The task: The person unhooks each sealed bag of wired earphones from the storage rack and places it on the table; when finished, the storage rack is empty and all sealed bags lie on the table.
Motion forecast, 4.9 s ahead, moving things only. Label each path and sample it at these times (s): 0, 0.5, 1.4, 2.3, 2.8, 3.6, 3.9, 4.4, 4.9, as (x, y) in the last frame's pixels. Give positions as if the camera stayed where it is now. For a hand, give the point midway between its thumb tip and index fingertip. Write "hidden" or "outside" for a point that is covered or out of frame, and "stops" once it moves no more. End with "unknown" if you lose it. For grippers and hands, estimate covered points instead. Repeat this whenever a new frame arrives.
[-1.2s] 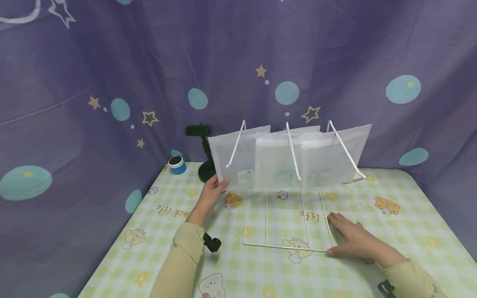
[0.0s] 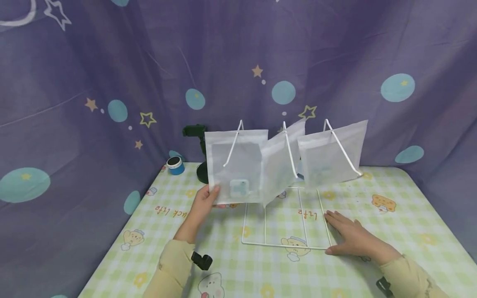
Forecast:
white sealed bag of earphones: (236, 167) (235, 179) (231, 199) (180, 191) (185, 197) (215, 212) stops
left hand: (216, 187) (214, 198) (208, 219) (171, 219) (169, 218) (189, 225) (191, 224) (185, 221) (209, 210)

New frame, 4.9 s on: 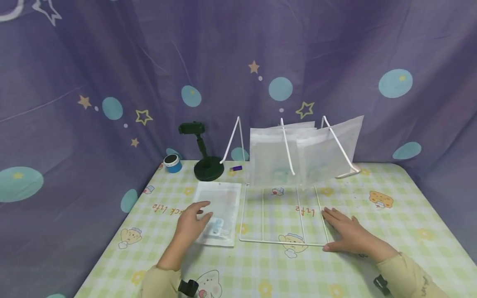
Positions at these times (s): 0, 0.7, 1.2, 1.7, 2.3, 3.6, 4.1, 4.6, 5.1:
white sealed bag of earphones: (277, 160) (277, 160) (278, 160) (278, 163) (281, 171) (287, 202) (287, 210) (291, 211) (237, 188)
left hand: (206, 207) (248, 181) (257, 184) (260, 185) (259, 192) (257, 225) (256, 232) (253, 233) (210, 213)

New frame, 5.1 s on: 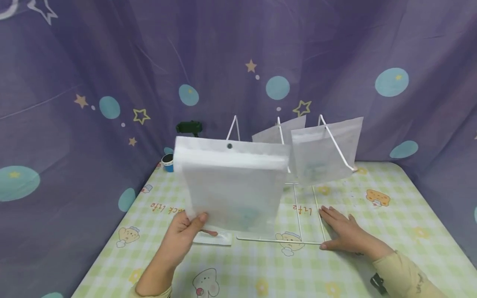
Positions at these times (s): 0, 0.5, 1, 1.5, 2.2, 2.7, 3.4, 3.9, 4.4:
white sealed bag of earphones: (233, 186) (149, 167) (148, 187) (150, 205) (157, 214) stops
left hand: (207, 212) (145, 196) (126, 207) (127, 219) (132, 222) (131, 223) (154, 210) (221, 217) (241, 222)

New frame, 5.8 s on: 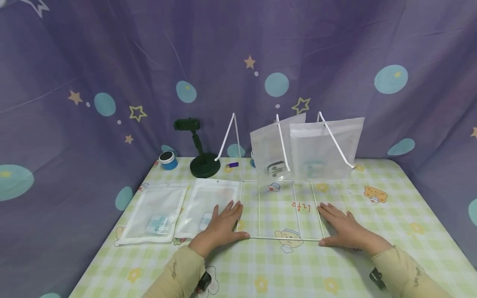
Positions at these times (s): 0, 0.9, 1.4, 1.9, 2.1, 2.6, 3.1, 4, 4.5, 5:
white sealed bag of earphones: (325, 150) (325, 150) (326, 150) (328, 151) (327, 154) (334, 167) (345, 188) (400, 184) (423, 174) (386, 196)
right hand: (312, 224) (343, 180) (336, 165) (336, 176) (336, 176) (343, 187) (356, 204) (397, 211) (423, 205) (397, 221)

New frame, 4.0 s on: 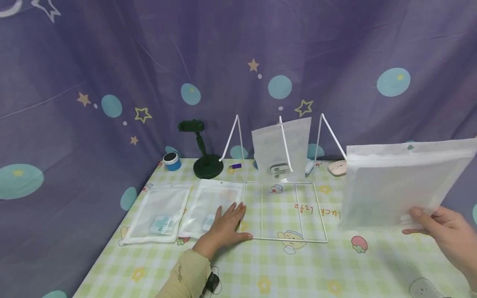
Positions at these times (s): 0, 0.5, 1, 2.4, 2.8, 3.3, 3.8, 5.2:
white sealed bag of earphones: (402, 185) (424, 175) (387, 197) hidden (353, 208) stops
sealed bag of dark earphones: (282, 151) (282, 151) (282, 151) (282, 151) (282, 151) (282, 151) (282, 151) (287, 171)
right hand: (400, 213) (426, 207) (400, 223) unknown

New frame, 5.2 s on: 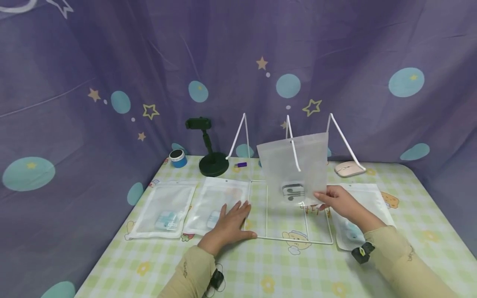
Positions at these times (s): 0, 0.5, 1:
sealed bag of dark earphones: (294, 171) (301, 196) (317, 201)
right hand: (308, 195) (317, 213) (328, 221)

